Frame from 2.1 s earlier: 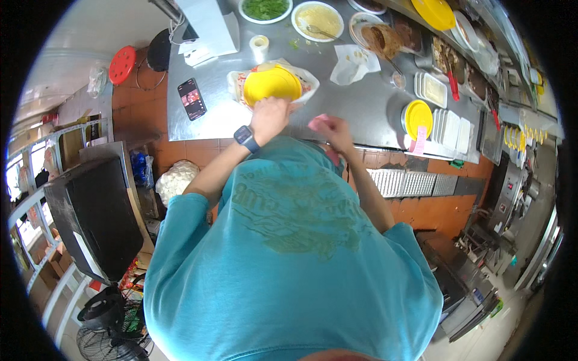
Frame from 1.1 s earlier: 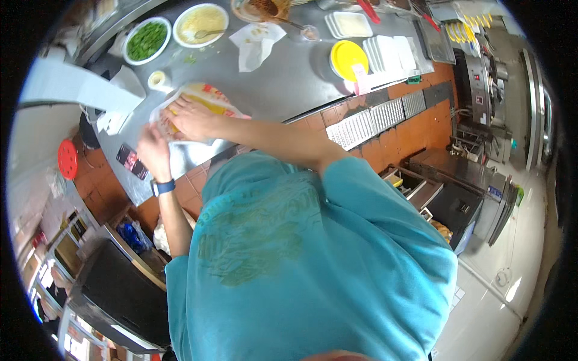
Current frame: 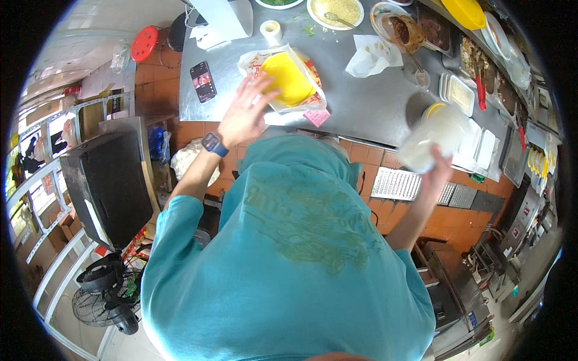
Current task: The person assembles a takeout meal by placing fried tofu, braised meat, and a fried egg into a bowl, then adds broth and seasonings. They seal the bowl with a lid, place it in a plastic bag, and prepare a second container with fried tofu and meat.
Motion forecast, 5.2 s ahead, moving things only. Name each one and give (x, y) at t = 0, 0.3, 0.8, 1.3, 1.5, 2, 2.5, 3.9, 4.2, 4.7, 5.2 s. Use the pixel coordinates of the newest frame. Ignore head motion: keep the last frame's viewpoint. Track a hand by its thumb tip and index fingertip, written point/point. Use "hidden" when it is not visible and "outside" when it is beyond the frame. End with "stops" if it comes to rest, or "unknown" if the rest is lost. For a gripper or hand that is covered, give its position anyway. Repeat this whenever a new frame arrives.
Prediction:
white plastic bag with red print: (283, 80) (286, 80) (273, 72) (260, 72) (271, 79) (277, 73) (265, 76) (276, 80) (270, 76) (264, 83) (272, 80)
lidded rectangular rice container: (433, 138) (283, 81) (277, 78) (277, 78) (277, 78) (277, 78) (277, 78) (277, 78) (277, 78) hidden hidden
wrapped disposable utensil pack: hidden hidden hidden outside (287, 66) (266, 81) (259, 83) (259, 83) (259, 83) hidden hidden
left hand: (259, 110)/(273, 97) (267, 127)/(273, 119) (274, 92)/(277, 85) (269, 55)/(270, 41) (269, 114)/(285, 100) (265, 120)/(268, 114) (265, 118)/(274, 110) (275, 117)/(280, 113) (273, 108)/(272, 102) (266, 64)/(273, 72) (250, 66)/(253, 72)
right hand: (432, 145)/(443, 134) (293, 84)/(295, 70) outside (345, 3)/(340, 8) (339, 118)/(343, 125) (283, 109)/(286, 109) (287, 105)/(290, 103) (311, 78)/(320, 80) (304, 71)/(316, 72) (284, 78)/(281, 66) (318, 79)/(318, 72)

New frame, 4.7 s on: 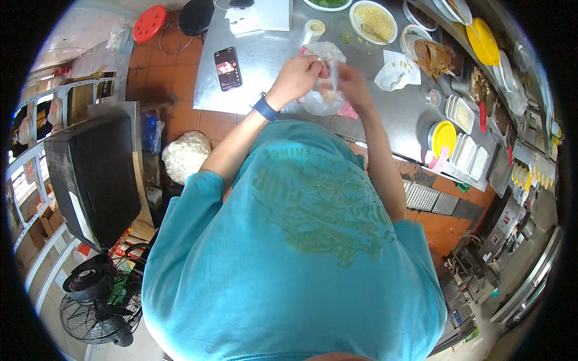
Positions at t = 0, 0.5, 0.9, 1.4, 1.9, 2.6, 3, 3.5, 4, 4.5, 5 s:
white plastic bag with red print: (322, 83) (320, 80) (317, 86) (318, 71) (318, 71) (318, 71) (331, 78) (319, 86) (329, 92) (329, 90) (284, 107)
pink order ticket: (349, 110) (337, 120) (327, 120) (329, 118) (329, 118) (329, 118) (329, 118) (329, 118) (329, 118) (327, 120) (301, 126)
red and white sealing sticker: hidden hidden hidden hidden hidden hidden (362, 89) (321, 50) (322, 53) (322, 51) (171, 37)
left hand: (316, 64)/(318, 72) (290, 61)/(289, 67) (335, 59)/(338, 65) (331, 25)/(336, 13) unknown
right hand: (329, 81)/(324, 68) (354, 87)/(353, 80) (334, 67)/(333, 49) (351, 6)/(359, 9) unknown

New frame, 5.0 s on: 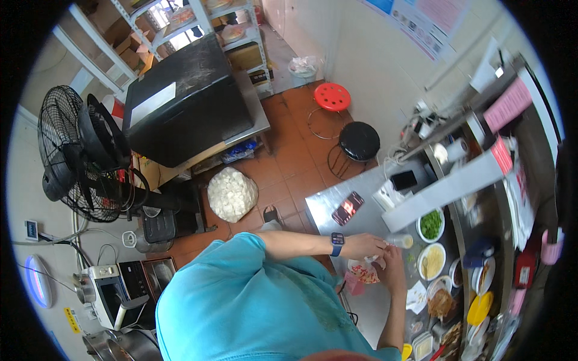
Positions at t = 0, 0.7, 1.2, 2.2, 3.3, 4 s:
white plastic bag with red print: (363, 271) (244, 46) outside outside hidden hidden
pink order ticket: (354, 285) (241, 73) hidden hidden hidden hidden
red and white sealing sticker: (361, 158) (289, 36) outside hidden hidden hidden
left hand: (366, 263)/(379, 260) (230, 69)/(225, 59) (230, 68)/(211, 65) (233, 62)/(224, 60) (263, 237)/(267, 238) outside
right hand: (377, 261)/(379, 249) (287, 47)/(286, 55) outside (282, 55)/(281, 58) (228, 200)/(227, 196) (250, 313)/(251, 312)

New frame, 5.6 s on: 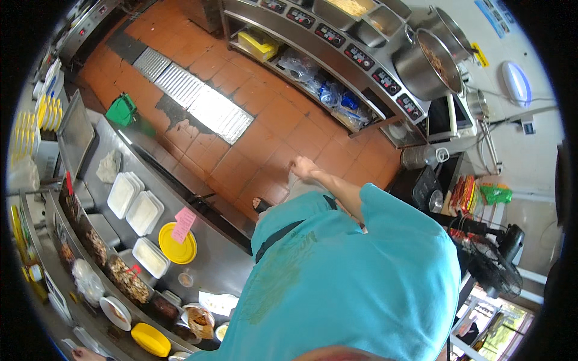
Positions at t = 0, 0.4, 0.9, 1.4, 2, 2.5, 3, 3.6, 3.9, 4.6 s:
open white rectangular container: (70, 347) (239, 137) (316, 90) (221, 144) (202, 228) (205, 229) (189, 211) (219, 104) (291, 53) (339, 8)
red-handled metal tongs: hidden hidden hidden (72, 195) (72, 195) (72, 203) (97, 140) (225, 12) (378, 18) (383, 34)
left hand: (73, 348)/(74, 351) (263, 162)/(265, 152) (311, 85)/(292, 74) (211, 148)/(212, 134) (201, 243)/(199, 234) (207, 245)/(206, 237) (183, 223)/(183, 214) (201, 97)/(215, 95) (279, 38)/(290, 46) outside/(339, 8)
right hand: (290, 168)/(289, 167) (258, 134)/(251, 130) (321, 99)/(314, 101) (226, 106)/(230, 113) (118, 250)/(120, 247) (80, 205)/(77, 202) (142, 263)/(144, 262) (263, 40)/(253, 34) (377, 32)/(369, 34) (386, 35)/(383, 43)

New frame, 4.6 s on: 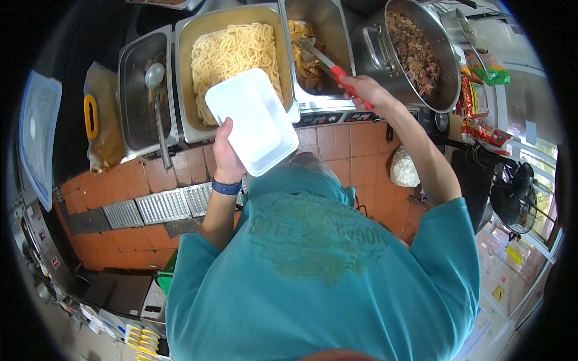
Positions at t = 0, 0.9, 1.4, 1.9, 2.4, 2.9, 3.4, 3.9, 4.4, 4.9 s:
open white rectangular container: (252, 122) (259, 66) (249, 72) (252, 74) (251, 64) (251, 78) (255, 78) (266, 75) (263, 79) (257, 75)
red-handled metal tongs: (331, 69) (356, 75) (343, 69) (347, 66) (360, 79) (336, 86) (371, 84) (379, 80) (330, 77) (354, 77)
pair of fried tofu pieces: hidden (299, 31) (248, 82) (252, 82) (252, 72) (253, 86) (256, 85) (267, 83) (265, 88) (260, 84)
fried tofu piece: hidden hidden hidden hidden hidden (304, 70) (317, 49) (252, 60) (250, 63) (244, 61)
left hand: (223, 119)/(245, 104) (231, 50)/(255, 43) (209, 64)/(236, 49) (214, 63)/(239, 53) (210, 53)/(238, 42) (214, 67)/(238, 57) (220, 66)/(244, 58) (223, 61)/(256, 52) (223, 64)/(255, 56) (221, 61)/(250, 53)
right hand: (340, 76)/(341, 89) (383, 117)/(374, 110) (367, 100)/(375, 93) (371, 94)/(374, 84) (387, 110)/(392, 98) (356, 100)/(364, 91) (396, 111)/(398, 94) (406, 120)/(405, 106) (346, 93)/(362, 99) (372, 98)/(368, 104)

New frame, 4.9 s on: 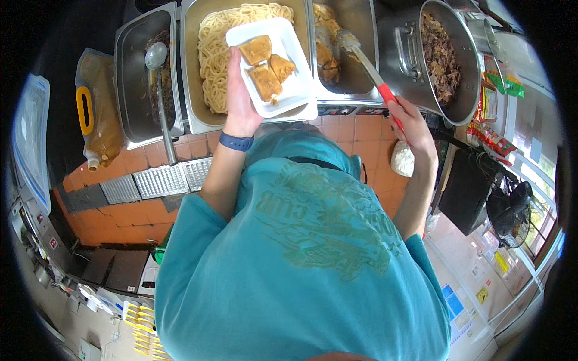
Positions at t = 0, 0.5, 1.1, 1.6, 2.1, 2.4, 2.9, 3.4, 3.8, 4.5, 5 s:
open white rectangular container: (270, 67) (286, 58) (263, 67) (275, 61) (260, 69) (261, 72) (286, 71) (274, 70) (268, 69) (259, 66) (259, 65)
red-handled metal tongs: (373, 76) (398, 93) (360, 82) (390, 85) (353, 69) (377, 77) (380, 90) (350, 64) (383, 75) (353, 55) (361, 53)
pair of fried tofu pieces: (272, 77) (286, 70) (265, 79) (275, 69) (259, 75) (261, 77) (265, 81) (269, 85) (264, 82) (256, 81) (254, 80)
fried tofu piece: (256, 50) (273, 39) (247, 50) (261, 44) (240, 50) (242, 52) (269, 46) (257, 43) (251, 44) (239, 42) (236, 41)
fried tofu piece: (346, 44) (284, 62) (263, 71) (271, 63) (256, 69) (258, 71) (289, 73) (274, 71) (268, 68) (261, 65) (259, 64)
fried tofu piece: hidden hidden (320, 53) (277, 83) (267, 89) (269, 90) (291, 93) (290, 90) (285, 86) (280, 85) (279, 81)
fried tofu piece: hidden hidden hidden hidden (323, 49) (339, 40) (279, 58) (265, 57) (259, 55) (247, 54) (244, 52)
fried tofu piece: hidden hidden hidden hidden hidden hidden hidden (334, 32) (331, 10) (272, 42) (268, 42)
fried tofu piece: hidden hidden hidden hidden hidden hidden hidden hidden hidden (322, 15) (333, 8)
left hand: (230, 50)/(263, 40) (239, 39)/(274, 29) (216, 56)/(248, 40) (227, 47)/(262, 34) (214, 59)/(244, 42) (217, 61)/(249, 45) (241, 52)/(278, 40) (225, 58)/(260, 41) (223, 55)/(260, 41) (209, 52)/(248, 36) (211, 53)/(246, 36)
right hand: (389, 102)/(383, 106) (424, 148)/(420, 132) (389, 107)/(392, 102) (419, 136)/(418, 123) (372, 88)/(381, 83) (400, 111)/(401, 102) (417, 138)/(418, 122) (362, 82)/(372, 86) (406, 118)/(405, 104) (360, 61)/(350, 70) (370, 71)/(361, 73)

